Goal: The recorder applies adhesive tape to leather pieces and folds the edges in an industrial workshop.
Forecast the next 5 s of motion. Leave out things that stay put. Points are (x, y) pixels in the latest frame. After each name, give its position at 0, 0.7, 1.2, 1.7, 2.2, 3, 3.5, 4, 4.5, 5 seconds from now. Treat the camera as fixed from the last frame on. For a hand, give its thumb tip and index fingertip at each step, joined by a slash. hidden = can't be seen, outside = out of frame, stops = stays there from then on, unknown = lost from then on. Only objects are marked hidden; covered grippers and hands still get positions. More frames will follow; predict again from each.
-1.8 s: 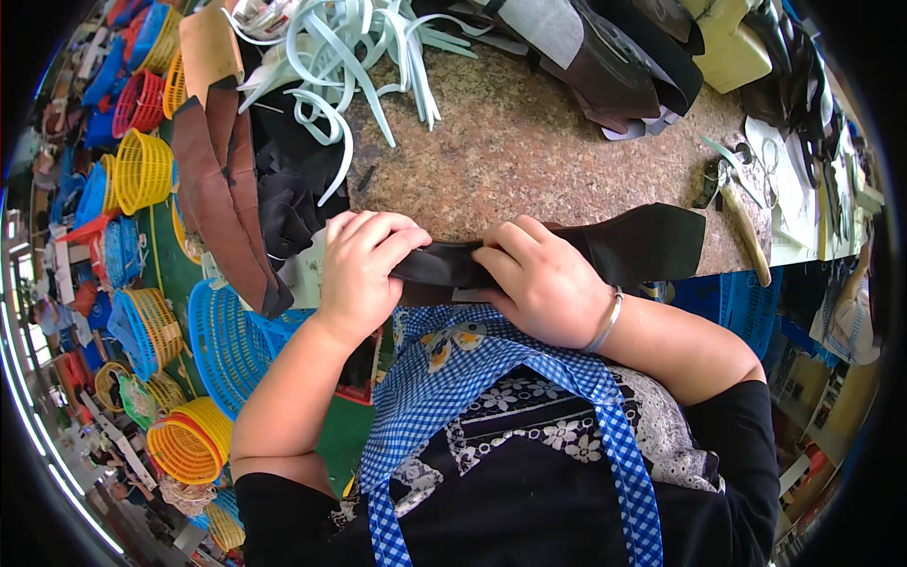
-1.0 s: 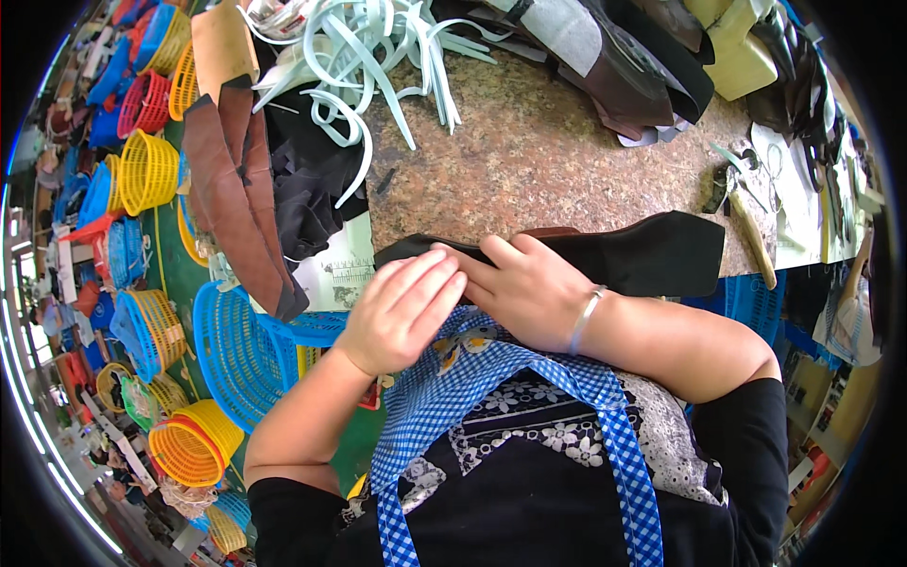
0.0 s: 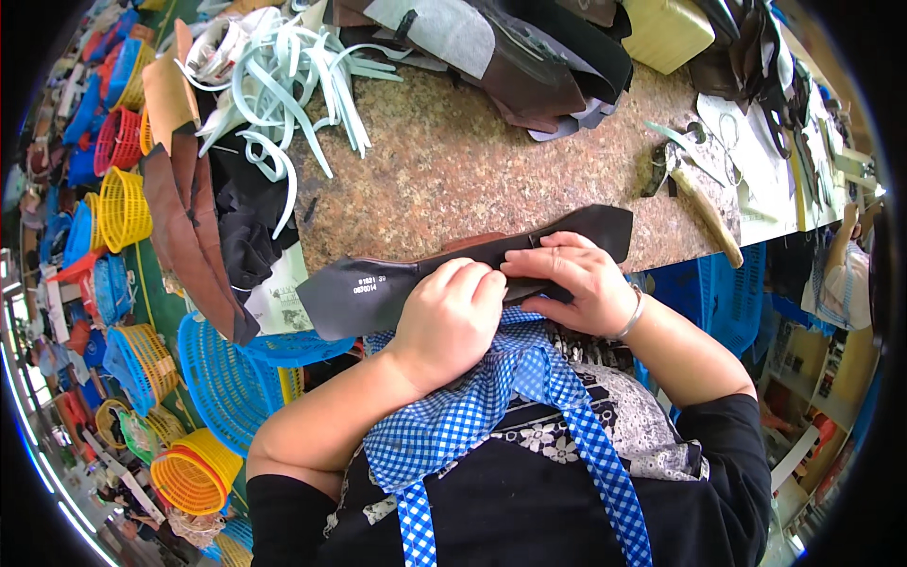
brown leather shoe upper with black lining: (475, 262) (281, 209) (184, 232) stops
brown leather shoe upper with black lining: (496, 50) (496, 50) outside (470, 234) (515, 250) (475, 234) (462, 243) (468, 239) (471, 238) (476, 233)
pale blue tape strip: hidden hidden hidden (277, 99) (474, 222) (457, 250) (442, 257) (473, 247) (475, 248) (437, 256)
left hand: (500, 300)/(495, 280) (297, 253)/(241, 203) (242, 180)/(208, 164) (286, 87)/(268, 89) (458, 236)/(455, 195) (437, 255)/(409, 254) (382, 257)/(358, 267) (509, 319)/(514, 279) (505, 310)/(504, 271) (529, 271)/(538, 228)
right hand: (533, 305)/(516, 248) (407, 228)/(431, 193) outside (511, 315)/(483, 289) (478, 209)/(448, 198) (489, 291)/(472, 266) (480, 284)/(467, 262) (527, 249)/(535, 211) (579, 224)/(596, 208) (587, 244)/(584, 221)

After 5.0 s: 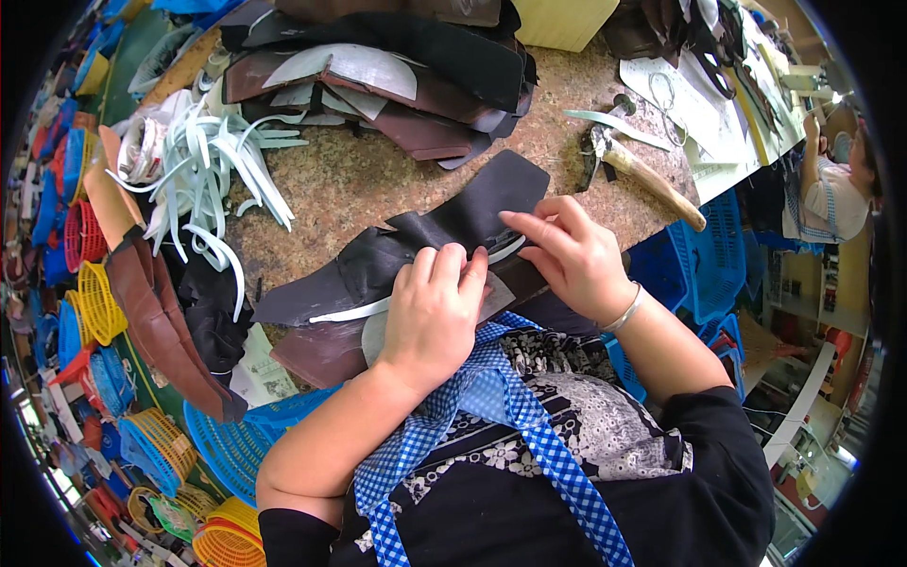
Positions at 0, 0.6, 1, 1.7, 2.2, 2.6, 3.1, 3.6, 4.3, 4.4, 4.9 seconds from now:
brown leather shoe upper with black lining: (418, 272) (413, 279) (416, 279) (439, 276) (424, 298) (421, 289) (421, 307) (393, 319) (383, 320) (385, 319) (398, 324)
pale blue tape strip: (385, 305) (411, 294) (419, 287) (463, 266) (355, 319) (357, 309) hidden hidden hidden hidden hidden
left hand: (481, 294)/(478, 252) (476, 295)/(472, 262) (474, 317)/(468, 283) (465, 262)/(429, 230) (487, 319)/(476, 302) (506, 291)/(500, 267) (379, 313)/(386, 289) (367, 339)/(374, 320) (315, 344)/(321, 327) (313, 352)/(317, 330) (369, 380)/(357, 347)
right hand: (532, 254)/(522, 233) (525, 251)/(525, 232) (519, 235)/(528, 226) (539, 278)/(519, 238) (552, 240)/(570, 230) (559, 241)/(571, 203) (485, 335)/(465, 279) (458, 338)/(442, 324) (411, 360)/(367, 337) (409, 361)/(364, 340) (463, 359)/(424, 334)

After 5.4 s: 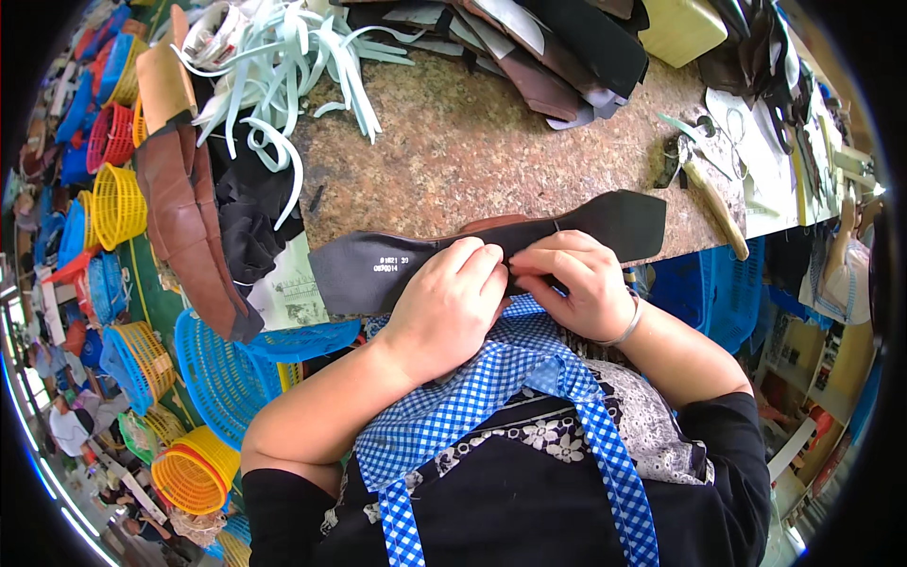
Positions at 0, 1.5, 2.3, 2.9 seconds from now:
brown leather shoe upper with black lining: (489, 248) (150, 215) (150, 215) (220, 146)
brown leather shoe upper with black lining: hidden outside (483, 210) (529, 256)
left hand: (500, 306)/(501, 271) (362, 153)/(345, 112) (253, 184)/(203, 184) (221, 281)/(206, 213)
right hand: (526, 284)/(519, 257) outside (526, 281)/(508, 257) (253, 460)/(129, 349)

